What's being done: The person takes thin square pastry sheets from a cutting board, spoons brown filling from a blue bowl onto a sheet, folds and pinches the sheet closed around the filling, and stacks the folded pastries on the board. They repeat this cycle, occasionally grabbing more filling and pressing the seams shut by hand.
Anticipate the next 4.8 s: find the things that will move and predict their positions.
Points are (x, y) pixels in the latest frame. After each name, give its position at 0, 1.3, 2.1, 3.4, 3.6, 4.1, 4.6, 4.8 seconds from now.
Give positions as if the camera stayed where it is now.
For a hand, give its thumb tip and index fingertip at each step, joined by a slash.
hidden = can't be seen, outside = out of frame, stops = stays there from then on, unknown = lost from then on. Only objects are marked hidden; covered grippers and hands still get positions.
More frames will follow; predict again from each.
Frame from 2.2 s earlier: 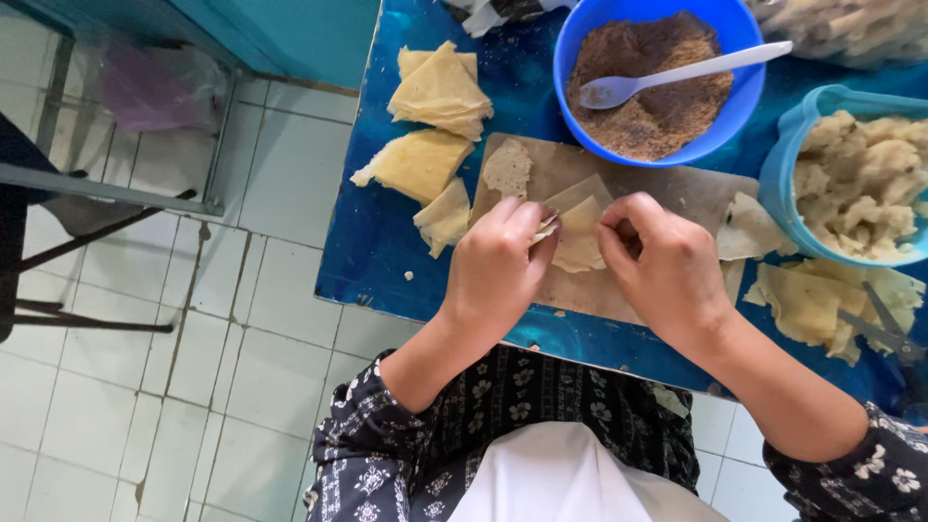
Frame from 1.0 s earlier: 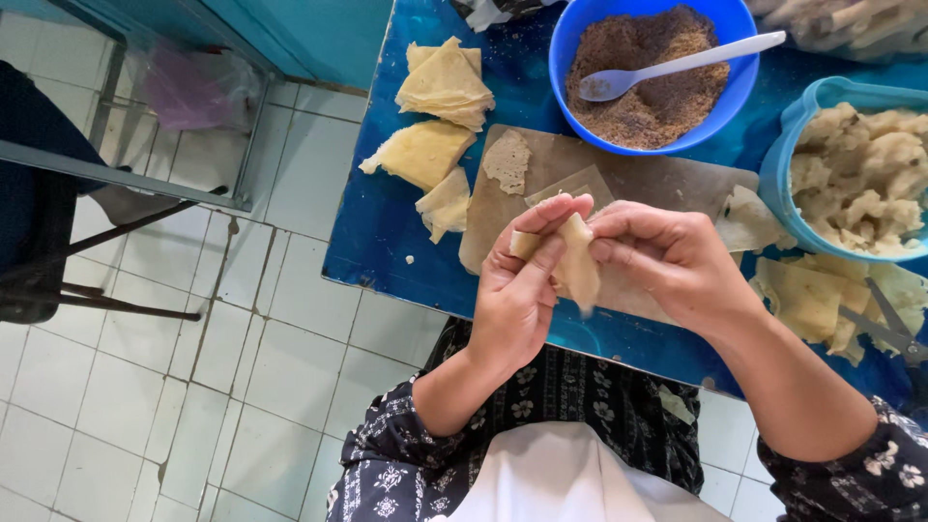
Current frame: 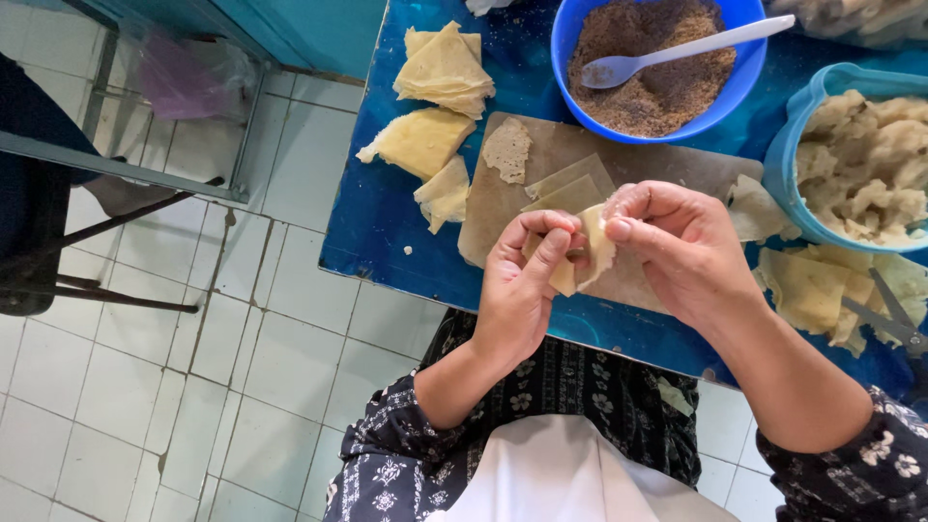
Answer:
thin pale pastry sheet: (558, 270) (507, 276) (577, 258) (577, 282) (545, 280) (513, 252) (547, 265) (548, 292)
thin pale pastry sheet: hidden hidden hidden (589, 285) (587, 260) (558, 257) (561, 247) (563, 242)
torn pastry scrap: (596, 244) (656, 190) outside stops
left hand: (562, 244)/(569, 232) (498, 237)/(539, 232) (563, 247)/(556, 234) (562, 278)/(557, 265) (557, 268)/(550, 262) (520, 246)/(521, 212) (549, 283)/(558, 218) (564, 299)/(566, 257)
right hand: (614, 229)/(612, 230) (676, 199)/(671, 197) (611, 257)/(613, 253) (605, 272)/(606, 248) (602, 258)/(619, 225) (576, 250)/(586, 231) (569, 289)/(583, 274) (579, 295)/(596, 283)

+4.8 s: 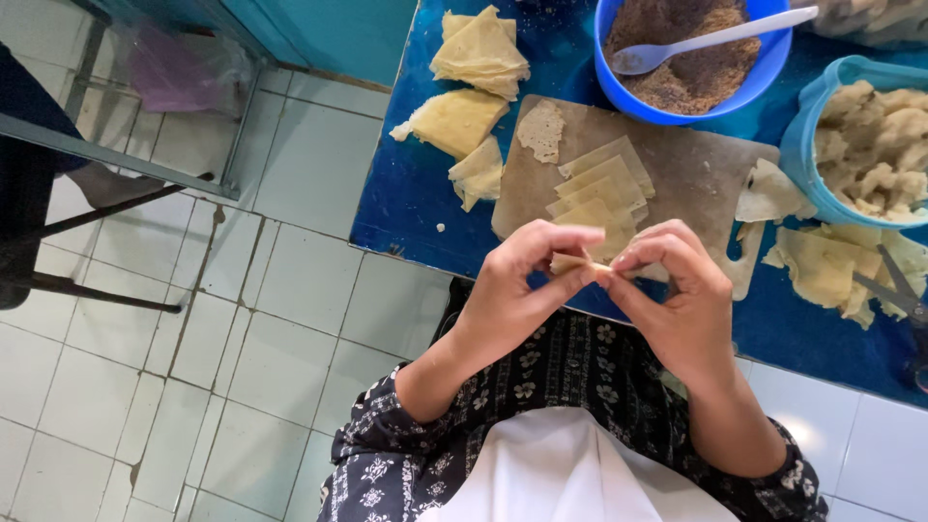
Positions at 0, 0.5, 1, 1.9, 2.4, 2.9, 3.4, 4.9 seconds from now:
thin pale pastry sheet: (583, 267) (595, 292) (596, 288) (588, 240) stops
left hand: (592, 278)/(595, 237) (585, 284)/(581, 271) (569, 279)/(560, 275) (514, 238)/(495, 222) (474, 212)/(461, 194) (470, 218)/(457, 197) (546, 251)/(546, 236) (563, 260)/(569, 238)
right hand: (602, 277)/(621, 264) (610, 287)/(614, 271) (606, 285)/(605, 268) (798, 237)/(823, 205) (791, 234)/(804, 210) (779, 237)/(795, 217) (700, 256)/(675, 210) (677, 220)/(635, 167)

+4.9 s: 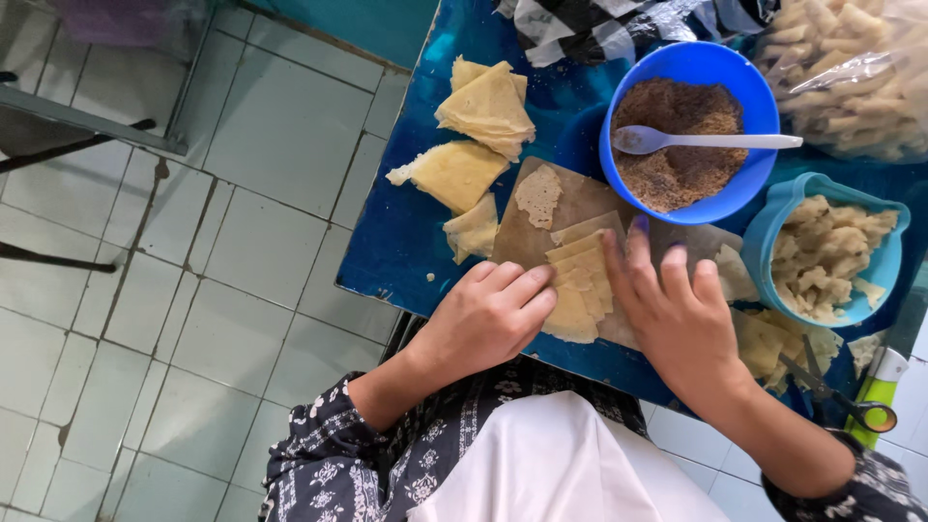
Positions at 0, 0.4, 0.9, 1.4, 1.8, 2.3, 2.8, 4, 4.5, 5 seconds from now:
thin pale pastry sheet: (570, 313) (570, 313) (570, 313) (570, 313) (570, 313) (570, 313) (570, 313) (570, 313) (569, 308) (646, 333)
left hand: (540, 313)/(548, 296) (543, 313)/(548, 296) (542, 312)/(550, 295) (539, 315)/(549, 297) (537, 311)/(549, 293) (545, 302)/(546, 286) (546, 297)/(566, 262) (529, 295)/(560, 263) (538, 258)/(534, 233) (588, 311)/(586, 300)
right hand: (644, 284)/(615, 232) (653, 294)/(621, 240) (639, 291)/(598, 234) (642, 295)/(600, 241) (662, 274)/(636, 221) (636, 314)/(591, 262) (642, 292)/(607, 236) (676, 371)/(671, 336) (604, 347)/(588, 318) (678, 343)/(695, 326)

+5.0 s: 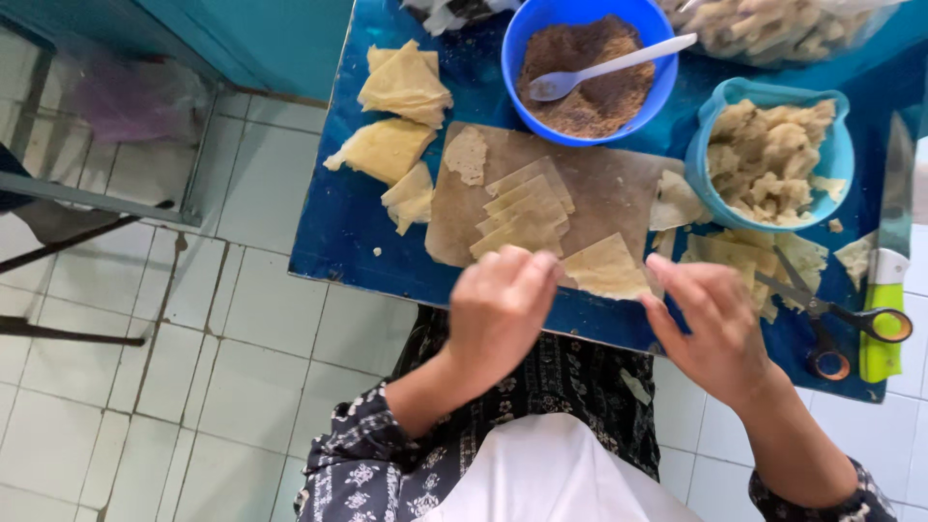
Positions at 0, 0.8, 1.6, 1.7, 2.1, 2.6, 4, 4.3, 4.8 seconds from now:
white plastic spoon: (609, 67) (588, 32) (582, 68) (585, 66) (642, 69) (691, 296) (584, 96) stops
left hand: (551, 268)/(544, 255) (584, 275)/(585, 263) (581, 284)/(583, 275) (581, 284)/(583, 276) (577, 278)/(572, 277) (576, 280)/(566, 275) (595, 296)/(593, 277) (597, 301)/(594, 279) (591, 311)/(603, 276)
right hand: (653, 285)/(656, 255) (601, 0)/outside (594, 46)/(591, 40) (612, 34)/(602, 35) (725, 26)/(698, 39) (761, 296)/(744, 290) (650, 295)/(654, 271) (645, 325)/(643, 305) (626, 314)/(630, 290)

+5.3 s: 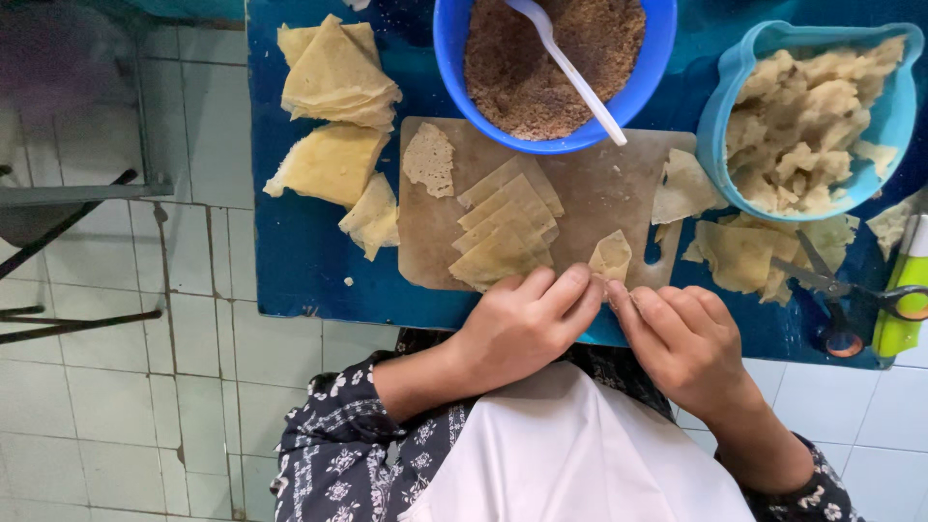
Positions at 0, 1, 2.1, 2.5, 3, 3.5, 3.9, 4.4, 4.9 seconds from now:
thin pale pastry sheet: (610, 262) (612, 256) (615, 242) (619, 244) (611, 219) hidden hidden hidden hidden
thin pale pastry sheet: (499, 255) (499, 255) (499, 255) (499, 255) (499, 255) (499, 255) (504, 254) (602, 261) (618, 255)
left hand: (569, 307)/(589, 279) (579, 295)/(584, 278) (599, 273)/(622, 242) (576, 273)/(608, 225) (512, 240)/(528, 188) (462, 213)/(452, 194) (480, 230)/(468, 220) (546, 269)/(545, 253) (582, 260)/(582, 255)
right hand: (622, 310)/(618, 285) (610, 286)/(618, 270) (612, 279)/(627, 254) (628, 270)/(629, 235) (618, 233)/(629, 198) outside (575, 290)/(548, 265) (661, 297)/(643, 264) (592, 125)/(612, 72)

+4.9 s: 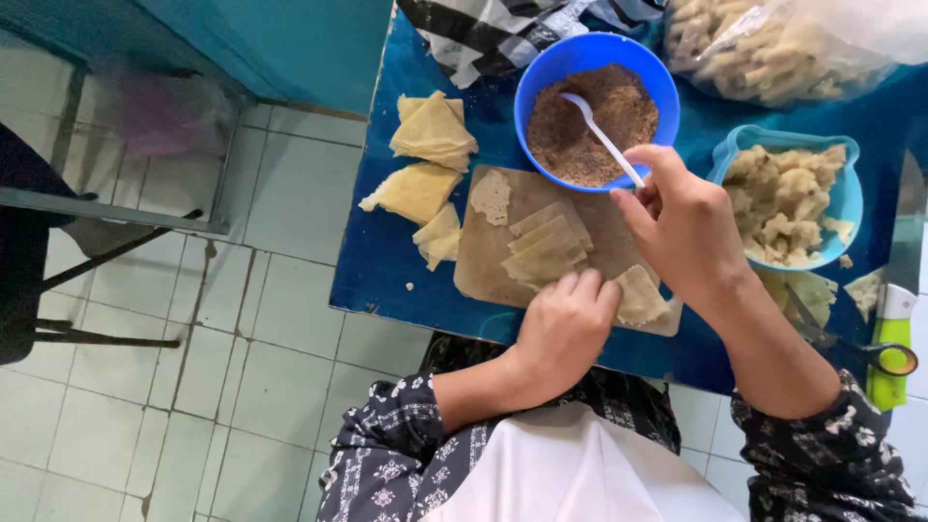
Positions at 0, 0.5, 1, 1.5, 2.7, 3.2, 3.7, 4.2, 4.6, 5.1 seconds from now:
white plastic spoon: (605, 141) (576, 110) (640, 119) (648, 122) (693, 349) (700, 146) (627, 134) stops
left hand: (602, 309)/(603, 303) (609, 306)/(612, 295) (598, 305)/(612, 278) (597, 300)/(607, 270) (607, 316)/(612, 280) (612, 315)/(622, 282) (617, 317)/(612, 306) (616, 319)/(609, 309) (611, 327)/(617, 311) (596, 333)/(613, 309)
right hand: (617, 195)/(633, 160) (572, 85)/(569, 83) (703, 64)/(676, 77) (716, 80)/(691, 88) (747, 372)/(744, 359) (777, 156)/(740, 158) (656, 309)/(671, 302) (656, 316)/(658, 299) (638, 329)/(640, 313) (632, 318)/(638, 309)

